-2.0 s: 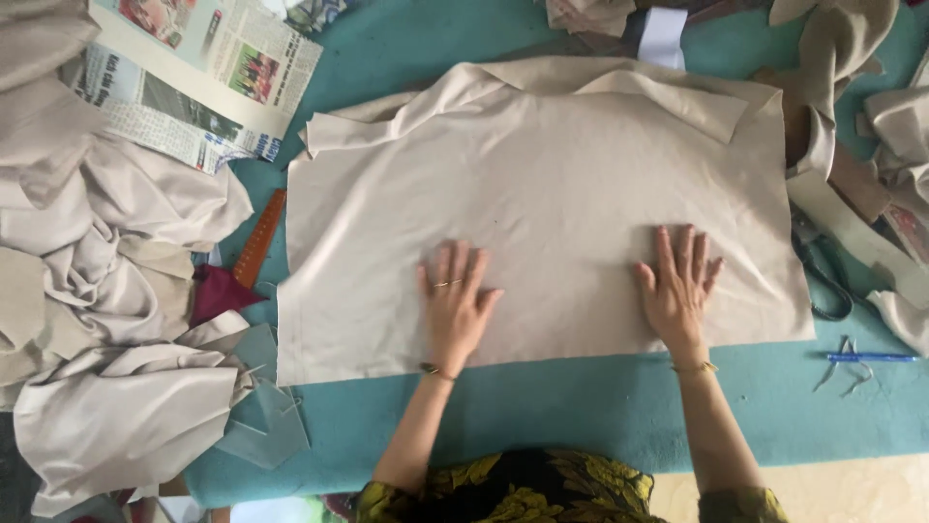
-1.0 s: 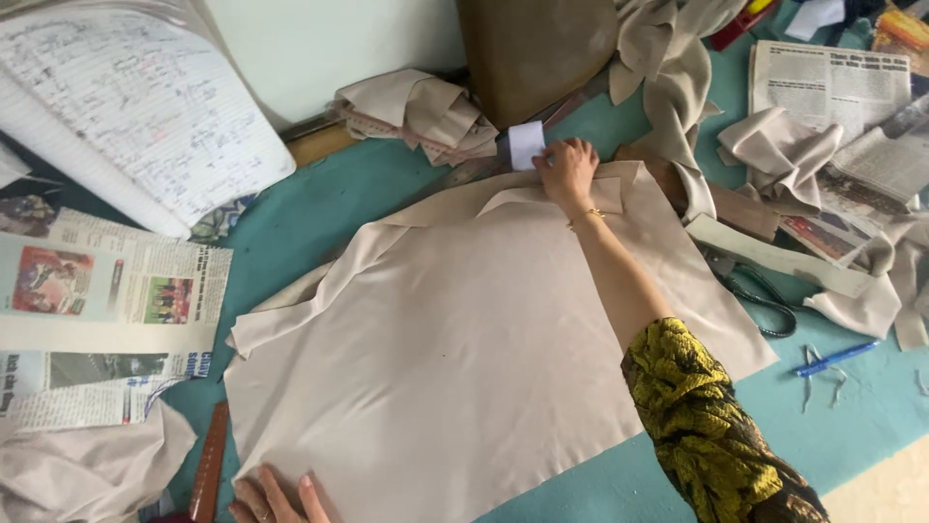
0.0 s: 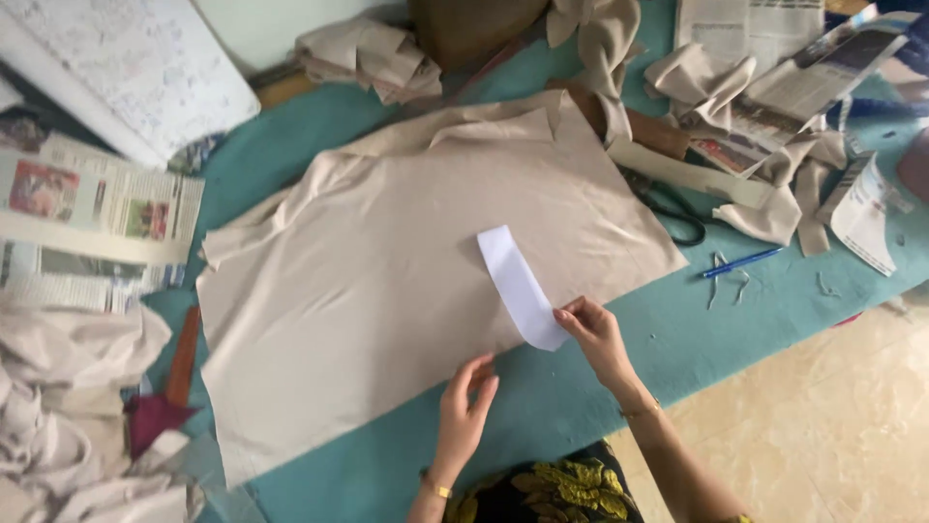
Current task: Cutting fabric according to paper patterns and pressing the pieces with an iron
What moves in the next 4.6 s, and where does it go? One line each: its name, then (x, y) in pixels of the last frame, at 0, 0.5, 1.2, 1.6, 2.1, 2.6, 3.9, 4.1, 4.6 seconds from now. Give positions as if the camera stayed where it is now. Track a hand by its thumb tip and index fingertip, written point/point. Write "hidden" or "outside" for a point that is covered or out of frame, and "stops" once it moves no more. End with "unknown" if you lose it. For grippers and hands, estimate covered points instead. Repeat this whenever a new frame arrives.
white curved interfacing strip: (518, 288) (542, 294) (529, 302) (529, 296) (513, 294) (516, 314) (542, 295) stops
white curved interfacing strip: (518, 288) (531, 276) (461, 325) (458, 330) (538, 317) (591, 313) stops
left hand: (493, 379)/(492, 355) (530, 323)/(533, 317) (390, 326)/(394, 342) (566, 313)/(532, 276) (524, 302)/(527, 316) (412, 342)/(420, 348) (412, 347)/(407, 371) (410, 346)/(404, 360) (401, 344)/(392, 347)
right hand: (558, 311)/(561, 321) (579, 298)/(587, 309) (642, 231)/(641, 218) (622, 239)/(617, 227) (610, 302)/(588, 312) (663, 213)/(666, 185) (632, 231)/(654, 229) (632, 232)/(639, 224) (639, 277)/(640, 254)

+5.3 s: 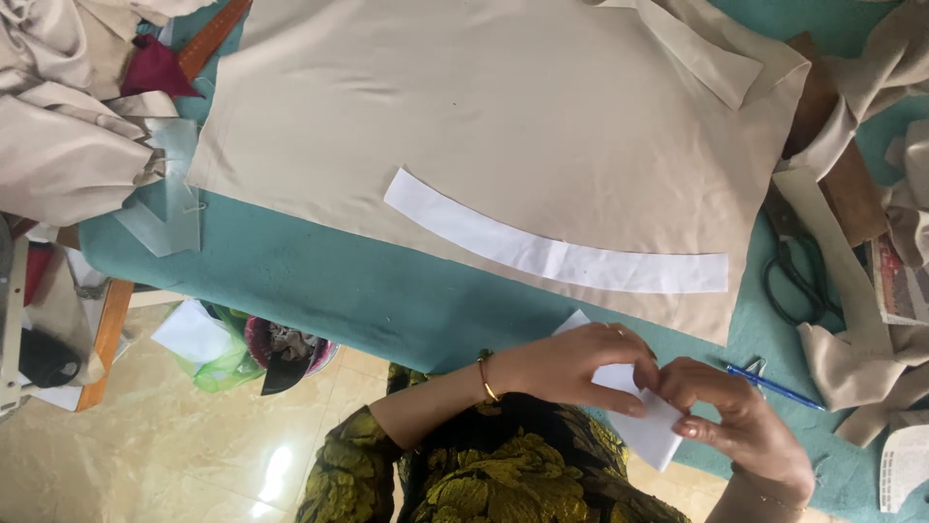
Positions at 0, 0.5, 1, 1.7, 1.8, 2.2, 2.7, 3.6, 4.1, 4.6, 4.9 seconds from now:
white curved interfacing strip: (553, 259) (553, 259) (553, 259) (553, 259) (553, 259) (553, 259) (553, 259) (553, 259) (553, 259) (572, 249) (561, 255)
white curved interfacing strip: (631, 404) (648, 365) (621, 269) (646, 236) (653, 262) (622, 248) (581, 222) (567, 213) stops
large black tailor's scissors: (794, 259) (794, 259) (794, 259) (794, 259) (794, 259) (794, 259) (794, 259) (794, 259) (794, 259) (823, 235) (823, 220)
left hand: (639, 406)/(652, 388) (638, 355)/(654, 339) (510, 228)/(498, 217) (648, 273)/(651, 201) (650, 263)/(666, 207) (530, 242)/(501, 221) (434, 159)/(430, 141) (422, 150)/(414, 131) (423, 146)/(411, 117) (404, 186)/(384, 184) (404, 209)/(386, 206)
right hand: (679, 425)/(672, 427) (657, 350)/(649, 345) (726, 285)/(720, 265) (607, 261)/(604, 226) (625, 266)/(625, 234) (750, 249)/(756, 219) (722, 234)/(738, 256) (734, 220)/(743, 224) (756, 212)/(769, 209) (785, 230)/(805, 228) (801, 229)/(833, 222)

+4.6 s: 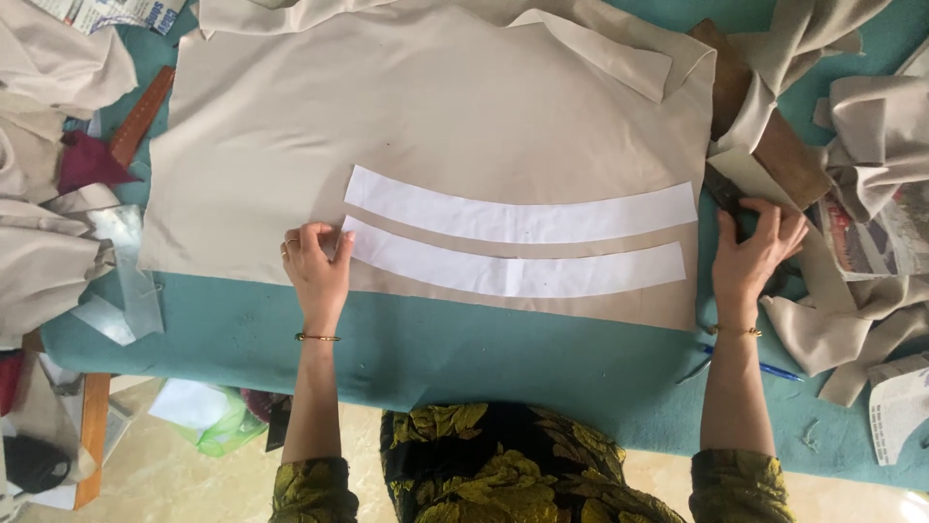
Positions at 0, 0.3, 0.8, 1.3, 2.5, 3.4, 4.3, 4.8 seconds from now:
large black tailor's scissors: (748, 221) (753, 200) (763, 214) stops
left hand: (352, 234)/(332, 235) (358, 255)/(340, 255) (352, 253)/(340, 262) (357, 261)/(341, 269) (359, 229)/(341, 217) (355, 203)/(346, 206) (354, 205)/(344, 213) (356, 205)/(338, 210)
right hand: (727, 211)/(744, 206) (743, 207)/(769, 197) (658, 278)/(684, 271) (683, 286)/(696, 291) (695, 257)/(702, 247) (692, 228)/(699, 234) (682, 224)/(692, 230) (682, 223)/(692, 232)

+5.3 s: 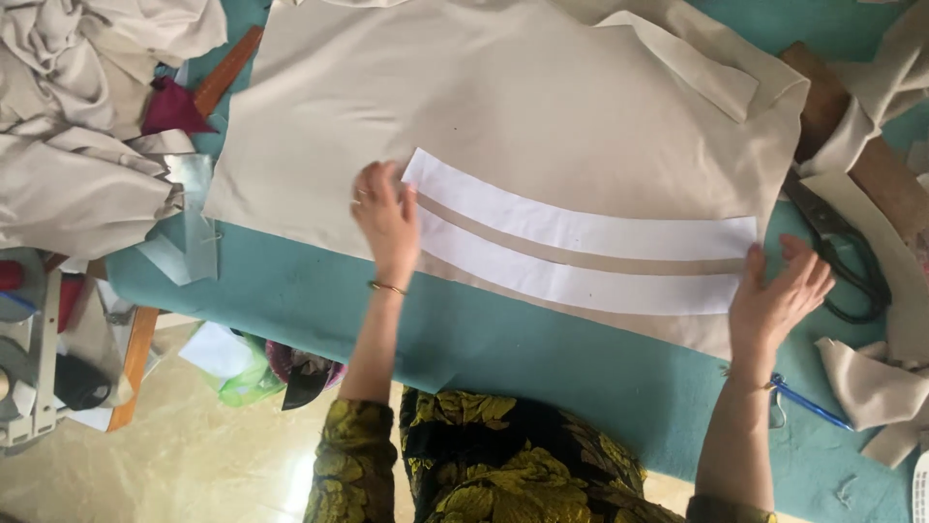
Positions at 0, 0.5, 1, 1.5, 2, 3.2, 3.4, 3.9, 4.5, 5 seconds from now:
black steam iron with blue hose: hidden hidden hidden hidden hidden hidden hidden hidden (849, 376) (758, 322)
left hand: (412, 183)/(395, 166) (416, 174)/(396, 172) (413, 166)/(400, 164) (568, 272)/(567, 221) (570, 276)/(568, 224) (557, 264)/(552, 227) (561, 265)/(561, 225) (570, 265)/(567, 223) (561, 266)/(555, 228) (572, 277)/(565, 228)
right hand: (755, 247)/(780, 241) (690, 264)/(721, 236) (686, 262)/(722, 236) (660, 270)/(694, 232) (719, 309)/(770, 283) unknown

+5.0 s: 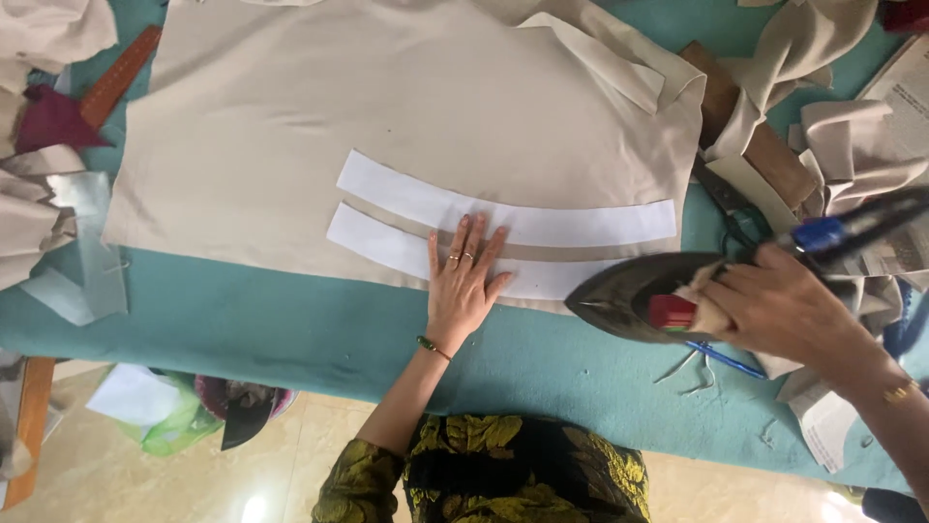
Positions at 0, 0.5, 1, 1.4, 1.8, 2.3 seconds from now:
black steam iron with blue hose: (682, 298) (662, 239) (670, 234) (676, 230) (684, 228) (707, 233)
right hand: (701, 313)/(709, 289) (671, 246)/(674, 244) (681, 234)/(672, 235) (674, 244)/(675, 240) (682, 258)/(684, 248) (676, 252)/(695, 233)

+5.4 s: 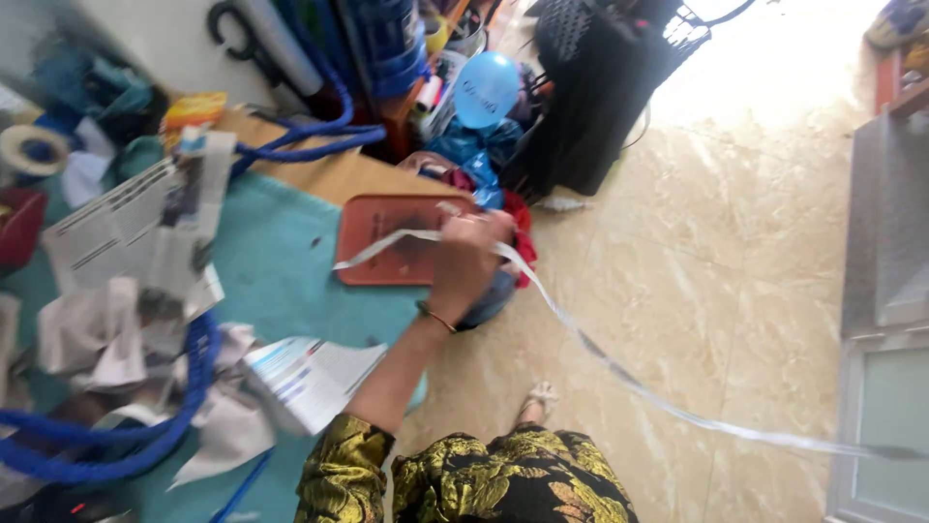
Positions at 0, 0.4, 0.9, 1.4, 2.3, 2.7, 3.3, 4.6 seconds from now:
white measuring tape: (573, 327) (676, 277) (637, 162) (537, 58) outside outside outside hidden
left hand: (498, 237)/(505, 229) (665, 308)/(666, 300) (591, 172)/(585, 184) (445, 115)/(442, 121) outside outside (354, 86)/(371, 96) (559, 327)/(538, 340)
right hand: (916, 411)/(916, 401) (698, 300)/(689, 275) (669, 174)/(656, 189) (583, 43)/(586, 46) outside outside outside (425, 223)/(405, 218)

